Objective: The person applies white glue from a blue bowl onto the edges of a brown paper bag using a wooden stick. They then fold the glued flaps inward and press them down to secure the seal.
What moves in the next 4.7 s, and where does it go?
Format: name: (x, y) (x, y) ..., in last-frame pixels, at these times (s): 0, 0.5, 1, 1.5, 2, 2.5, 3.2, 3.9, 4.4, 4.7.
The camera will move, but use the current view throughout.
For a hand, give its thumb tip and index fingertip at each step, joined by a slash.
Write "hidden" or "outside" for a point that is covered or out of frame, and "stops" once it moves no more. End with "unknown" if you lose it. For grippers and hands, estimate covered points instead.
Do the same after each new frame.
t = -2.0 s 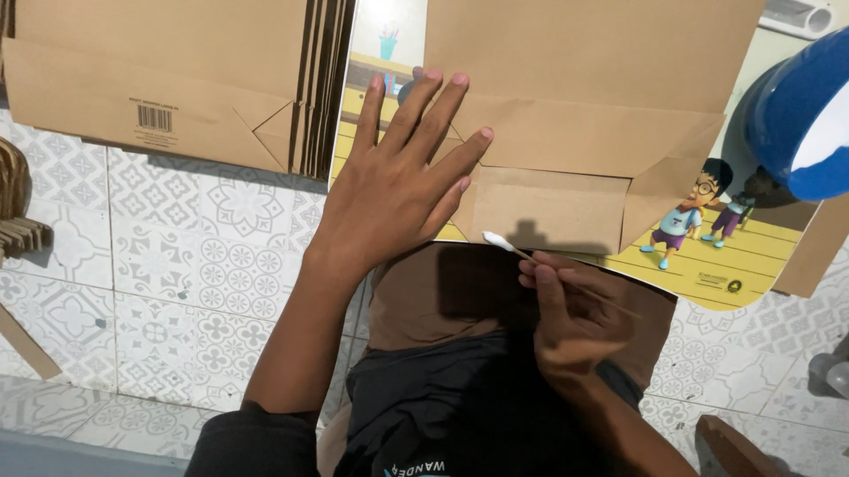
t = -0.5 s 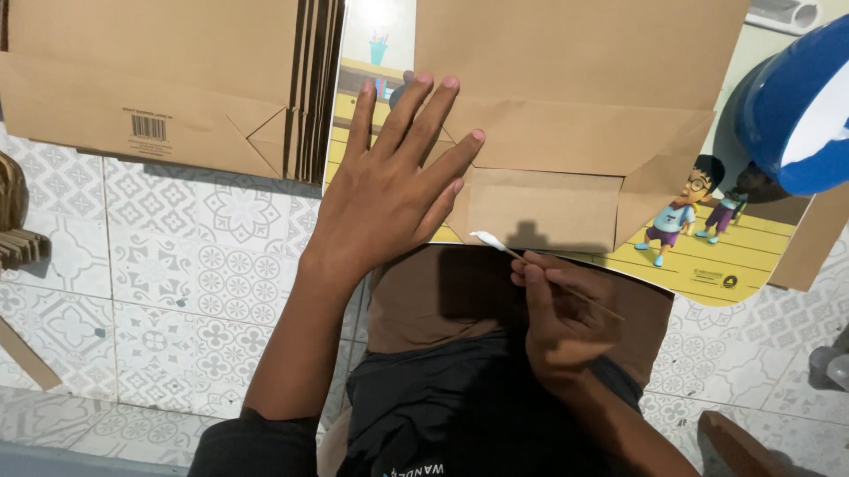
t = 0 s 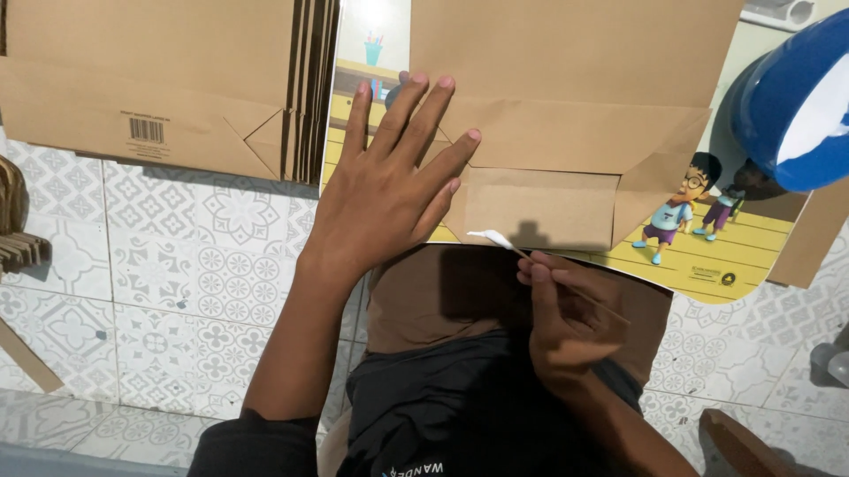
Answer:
thin wooden glue stick: (557, 277) (568, 280) (569, 285) (603, 287) (616, 288) (643, 286) (642, 303) (628, 301) (630, 300) (606, 297)
left hand: (456, 178)/(473, 130) (456, 177)/(474, 129) (457, 175)/(472, 129) (458, 174)/(470, 130) (454, 173)/(469, 128) (456, 172)/(470, 125) (460, 170)/(472, 126) (456, 163)/(473, 124) stops
right hand: (538, 273)/(561, 272) (547, 278)/(570, 277) (546, 281)/(570, 279) (585, 277)/(613, 278) (593, 273)/(613, 277) (622, 269)/(650, 276) (618, 285)/(650, 290) (605, 274)/(625, 284) (609, 274)/(629, 284) (584, 281)/(609, 286)

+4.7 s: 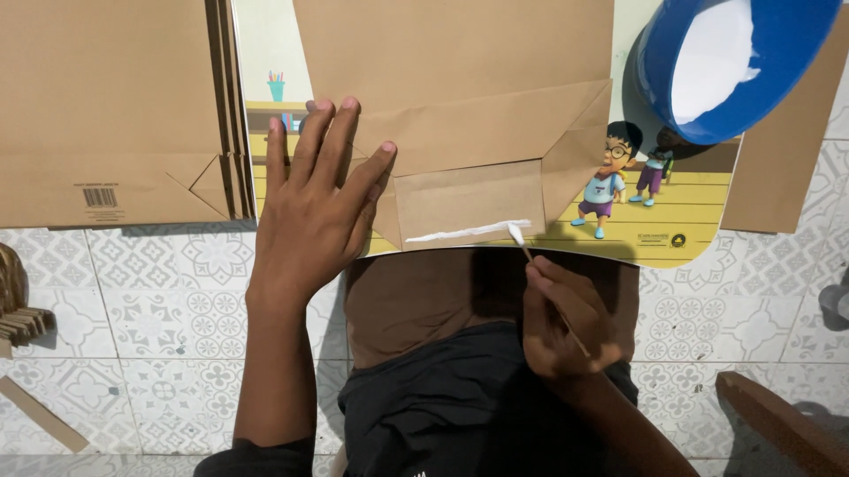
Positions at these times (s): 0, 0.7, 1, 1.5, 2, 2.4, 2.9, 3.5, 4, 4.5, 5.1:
thin wooden glue stick: (549, 289) (553, 294) (561, 295) (534, 301) (572, 284) (500, 297) (459, 297) (469, 304) (520, 296) (472, 298) (537, 299)
right hand: (529, 276)/(547, 278) (536, 271)/(550, 278) (548, 274)/(561, 283) (516, 287)/(531, 290) (551, 268)/(563, 269) (477, 299)/(496, 290) (440, 290)/(451, 289) (452, 296)/(461, 295) (501, 287)/(515, 289) (455, 291)/(462, 291) (519, 282)/(539, 290)

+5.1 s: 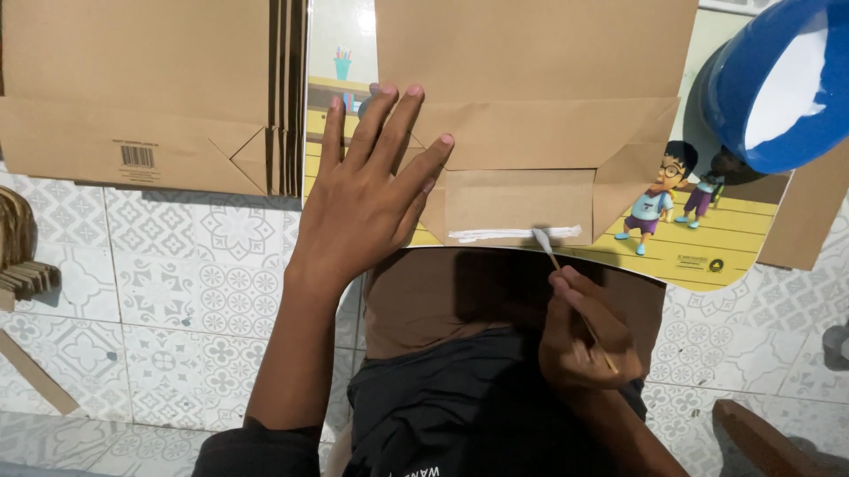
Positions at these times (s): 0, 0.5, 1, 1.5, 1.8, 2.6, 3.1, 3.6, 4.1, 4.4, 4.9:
thin wooden glue stick: (576, 301) (564, 302) (533, 306) (508, 296) (585, 298) (794, 299) outside (839, 191) outside (785, 244) (676, 250)
left hand: (431, 175)/(445, 137) (431, 175)/(443, 135) (432, 177)/(443, 138) (429, 175)/(442, 136) (429, 175)/(442, 136) (423, 169)/(428, 125) (618, 254)/(646, 179) (595, 228)/(616, 175) (590, 234)/(605, 176) (590, 227)/(601, 172) (586, 238)/(596, 165)
right hand: (557, 283)/(579, 292) (540, 284)/(560, 287) (513, 291)/(526, 293) (494, 281)/(507, 282) (567, 280)/(583, 288) (819, 297)/(755, 287) (839, 165)/outside (806, 168)/(820, 170) outside (781, 234)/(780, 238) (649, 237)/(662, 236)

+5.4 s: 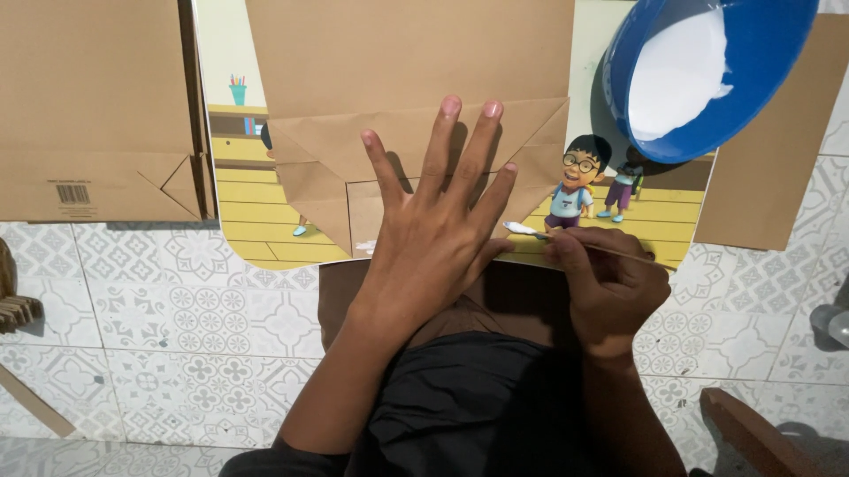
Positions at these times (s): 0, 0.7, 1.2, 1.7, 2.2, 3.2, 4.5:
thin wooden glue stick: (590, 245) (597, 241) (598, 241) (601, 242) (614, 243) (595, 252) (756, 249)
right hand: (559, 234)/(568, 232) (569, 227)/(580, 227) (569, 226)/(581, 225) (573, 227)/(584, 225) (591, 226)/(607, 226) (569, 231)/(582, 232) (741, 217)/(722, 213)

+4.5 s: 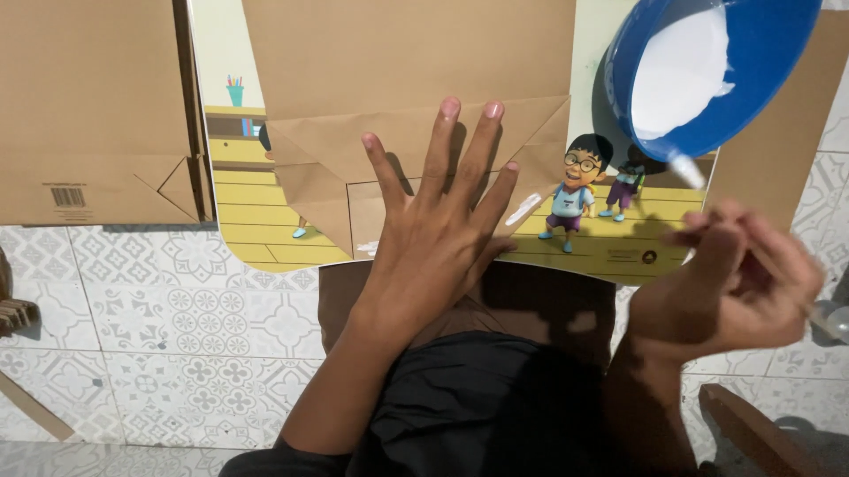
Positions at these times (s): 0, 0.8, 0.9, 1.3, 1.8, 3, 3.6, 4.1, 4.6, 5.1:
thin wooden glue stick: (756, 249) (750, 169) (754, 169) (752, 169) (756, 165) (447, 223) (411, 212) stops
brown paper bag with open bottom flaps: (417, 95) (417, 95) (417, 95) (417, 95) (417, 95) (437, 73) (441, 70) stops
left hand: (512, 238)/(507, 163) (515, 245)/(513, 166) (515, 244)/(512, 165) (510, 243)/(513, 169) (509, 249)/(516, 171) (340, 193)/(323, 142) (348, 202)/(332, 146) stops
right hand: (741, 218)/(721, 213) (721, 142)/(739, 138) (722, 142)/(742, 137) (716, 146)/(733, 136) (726, 142)/(742, 136) (442, 223)/(451, 214) (390, 213)/(400, 202) (383, 214)/(389, 202) stops

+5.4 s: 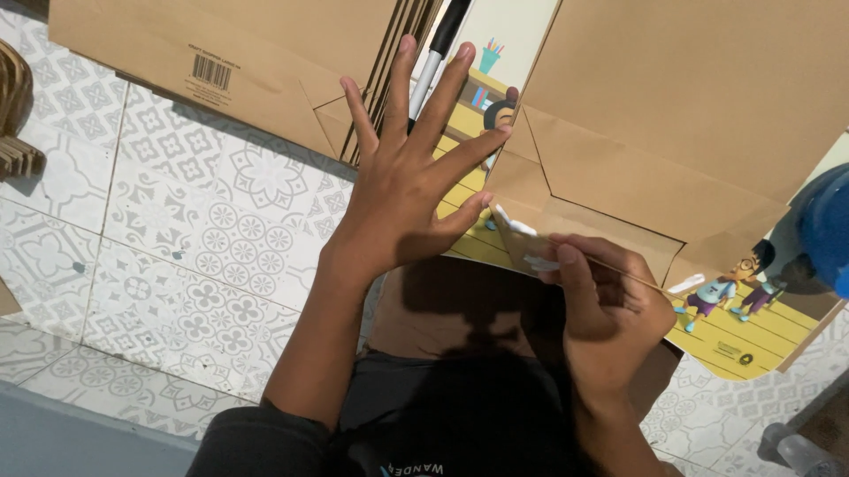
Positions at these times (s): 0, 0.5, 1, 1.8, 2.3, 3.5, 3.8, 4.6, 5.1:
thin wooden glue stick: (600, 261) (603, 270) (602, 279) (600, 276) (611, 286) outside outside outside outside
right hand: (565, 251)/(572, 242) (565, 255)/(573, 246) (562, 264)/(567, 252) (561, 260)/(570, 249) (585, 273)/(594, 264) outside outside outside outside

